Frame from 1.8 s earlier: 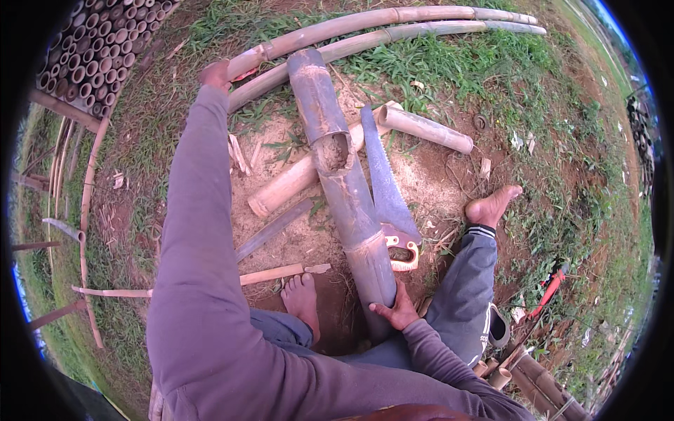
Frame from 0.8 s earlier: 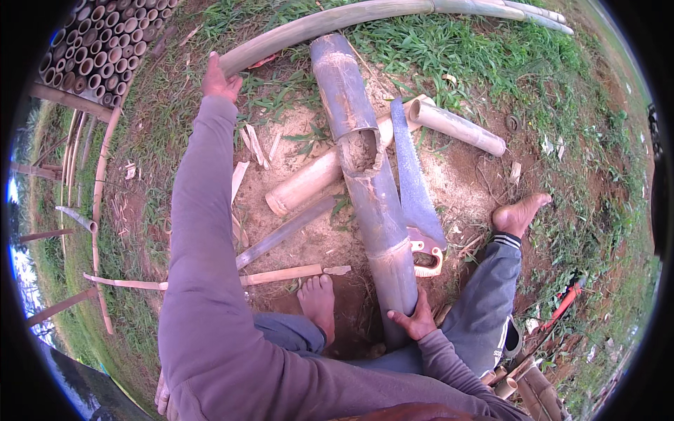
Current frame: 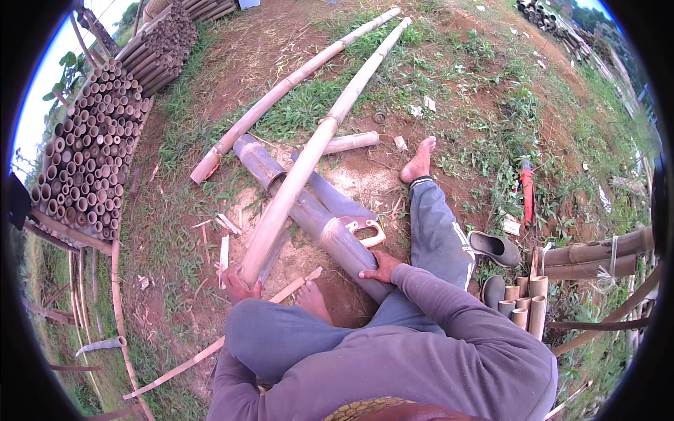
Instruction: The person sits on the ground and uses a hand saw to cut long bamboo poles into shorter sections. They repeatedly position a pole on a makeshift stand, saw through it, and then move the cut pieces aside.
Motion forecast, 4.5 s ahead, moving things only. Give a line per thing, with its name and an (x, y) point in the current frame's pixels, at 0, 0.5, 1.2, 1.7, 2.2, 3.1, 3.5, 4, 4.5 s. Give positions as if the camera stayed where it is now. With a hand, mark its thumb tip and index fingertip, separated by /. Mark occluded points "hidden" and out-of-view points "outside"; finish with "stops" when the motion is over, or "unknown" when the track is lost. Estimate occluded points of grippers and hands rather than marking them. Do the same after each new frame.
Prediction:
long greenish bamboo pole: (335, 116) (326, 151) (316, 151) (304, 153) (307, 150) (259, 194) (238, 195) (240, 259) (222, 269)
left hand: (253, 282)/(235, 269) (245, 307)/(227, 298) (234, 311)/(220, 305) (231, 301)/(223, 297) (230, 294)/(225, 290) (210, 291)/(185, 286) (144, 371)/(144, 366) (168, 372)/(174, 386) (262, 243)/(245, 215)
right hand: (359, 276)/(371, 253) (361, 273)/(372, 252) (365, 271)/(373, 254) (366, 271)/(374, 253) (369, 270)/(377, 252) (391, 262)/(396, 245) (382, 266)/(389, 250) (385, 263)/(392, 247) (380, 270)/(389, 255)

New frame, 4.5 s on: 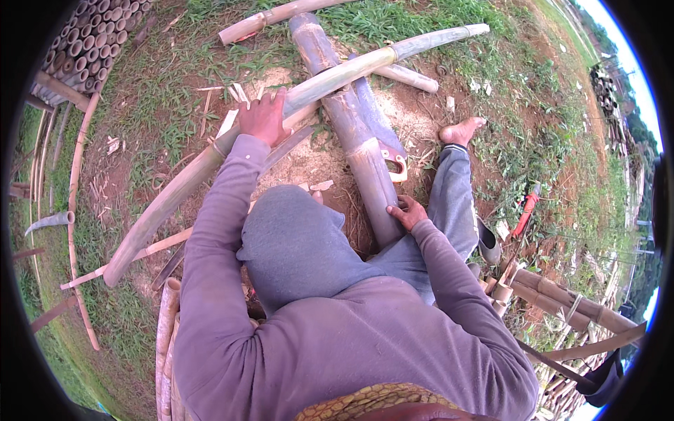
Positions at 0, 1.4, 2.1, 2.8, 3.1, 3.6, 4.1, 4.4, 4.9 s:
long greenish bamboo pole: (221, 146) (232, 123) (212, 127) (181, 148) stops
thin pale bamboo strip: (168, 242) (168, 242) (168, 242) (152, 249) (143, 246) (154, 216) (162, 206) (193, 177) (227, 118)
left hand: (286, 131)/(278, 93) (231, 187)/(212, 183) (162, 152)/(163, 161) (168, 235)/(170, 238) (163, 227)/(162, 230) (181, 191)/(178, 197) (186, 186)/(183, 190) (182, 187)/(179, 190) (232, 140)/(217, 123)
right hand: (387, 209)/(397, 198) (336, 184)/(331, 164) (315, 189)/(313, 171) (314, 188)/(313, 171) (315, 170)/(312, 151) (355, 137)/(350, 115) (359, 132)/(356, 112) (353, 122)/(349, 102) (335, 83)/(332, 69)

